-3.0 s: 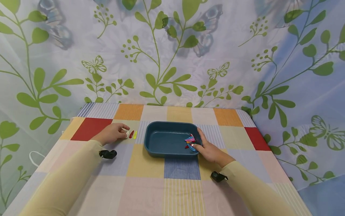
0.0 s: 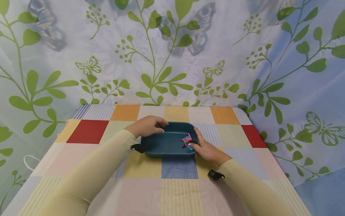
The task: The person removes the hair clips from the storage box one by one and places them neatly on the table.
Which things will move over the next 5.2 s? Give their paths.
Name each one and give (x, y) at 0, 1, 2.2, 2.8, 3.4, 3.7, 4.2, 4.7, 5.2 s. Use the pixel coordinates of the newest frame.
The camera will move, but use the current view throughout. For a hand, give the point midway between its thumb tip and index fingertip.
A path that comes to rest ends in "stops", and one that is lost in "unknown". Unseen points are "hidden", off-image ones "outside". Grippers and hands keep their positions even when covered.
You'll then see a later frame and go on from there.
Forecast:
light blue hair clip: (189, 148) (189, 148) (189, 148) (188, 145) (188, 143) (190, 140) (191, 130) (184, 120) (174, 117)
left hand: (168, 128) (189, 138) (189, 147) (189, 147) (189, 144) (189, 141) (190, 134) (185, 124) (177, 118)

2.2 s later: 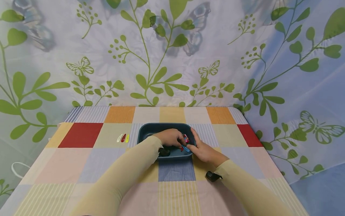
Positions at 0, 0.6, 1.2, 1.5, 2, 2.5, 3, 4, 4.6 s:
light blue hair clip: (187, 149) (184, 146) (185, 144) (187, 141) (187, 131) (181, 121) (170, 118) (126, 118) (110, 126)
left hand: (186, 148) (186, 148) (186, 145) (186, 142) (186, 135) (182, 125) (173, 119) (130, 119) (115, 126)

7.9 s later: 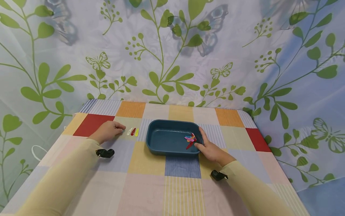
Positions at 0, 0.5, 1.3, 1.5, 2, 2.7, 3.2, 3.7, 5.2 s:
left hand: (126, 131) (127, 132) (128, 131) (128, 131) (127, 131) (125, 132) (127, 132) (127, 132) (170, 124)

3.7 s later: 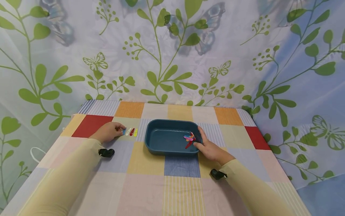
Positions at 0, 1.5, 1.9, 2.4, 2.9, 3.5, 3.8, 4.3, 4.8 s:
left hand: (126, 133) (168, 124) (180, 128) (189, 136) (194, 138) (194, 145) (194, 146) (193, 146) (191, 143)

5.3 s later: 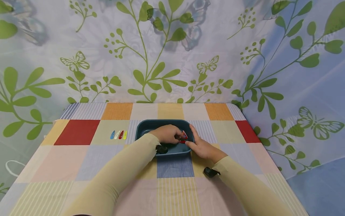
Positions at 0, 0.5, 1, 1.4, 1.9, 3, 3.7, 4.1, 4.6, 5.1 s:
red hair clip: (182, 142) (181, 141) (181, 136) (182, 132) (172, 126) (121, 126) (106, 126) (104, 129) (105, 130) (106, 133)
left hand: (184, 142) (185, 145) (184, 140) (184, 131) (172, 127) (125, 124) (109, 124) (107, 127) (107, 130) (109, 133)

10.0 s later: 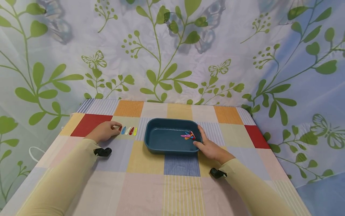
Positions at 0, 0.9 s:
left hand: (122, 130) (157, 118)

